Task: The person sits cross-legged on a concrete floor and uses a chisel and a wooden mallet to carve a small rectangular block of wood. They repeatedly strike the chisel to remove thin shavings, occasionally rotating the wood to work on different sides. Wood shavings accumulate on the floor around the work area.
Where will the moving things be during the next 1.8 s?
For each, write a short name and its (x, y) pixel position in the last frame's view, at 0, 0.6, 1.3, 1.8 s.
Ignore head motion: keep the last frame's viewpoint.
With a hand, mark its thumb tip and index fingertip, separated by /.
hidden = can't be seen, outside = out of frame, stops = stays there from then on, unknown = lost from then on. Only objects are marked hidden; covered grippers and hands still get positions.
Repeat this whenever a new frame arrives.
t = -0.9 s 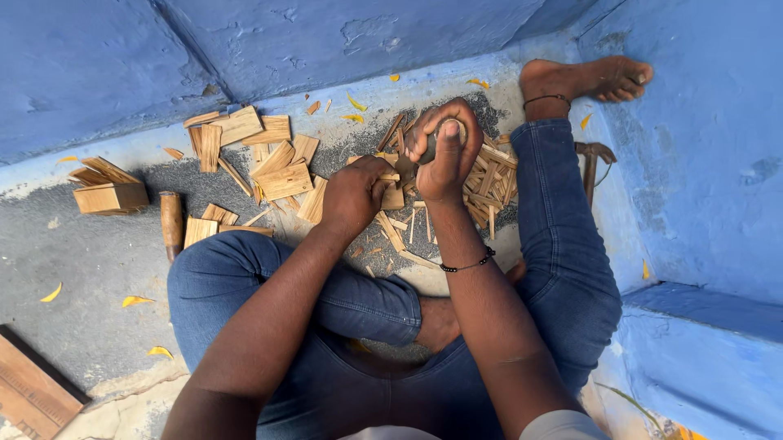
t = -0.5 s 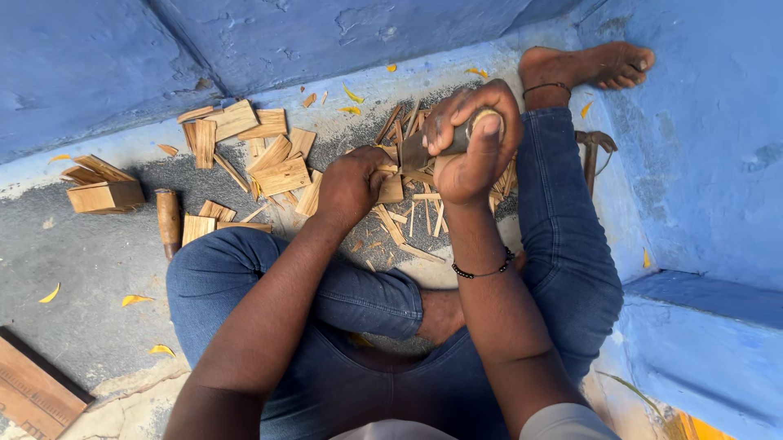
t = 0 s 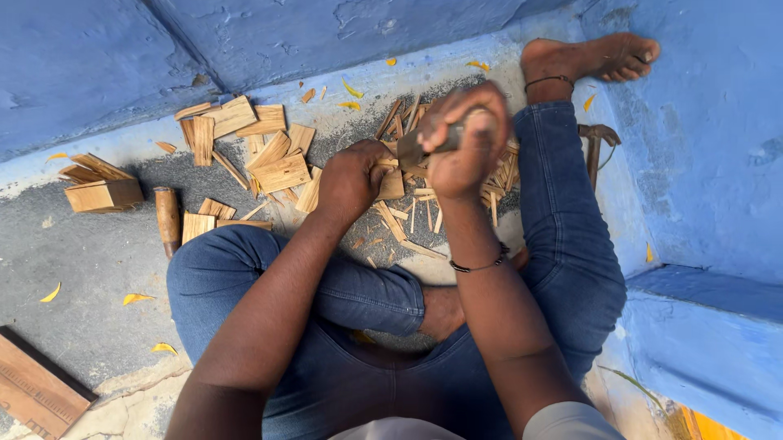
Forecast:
chisel with dark handle: (437, 141) (500, 128) (436, 150) (420, 128)
small carved wood piece: (385, 163) (387, 164) (381, 185) (356, 162)
left hand: (388, 170)/(387, 156) (383, 167)/(388, 156) (372, 162)/(384, 149) (358, 141)/(368, 141)
right hand: (478, 122)/(454, 124) (558, 110)/(529, 105) (447, 87)/(449, 90) (428, 150)/(436, 143)

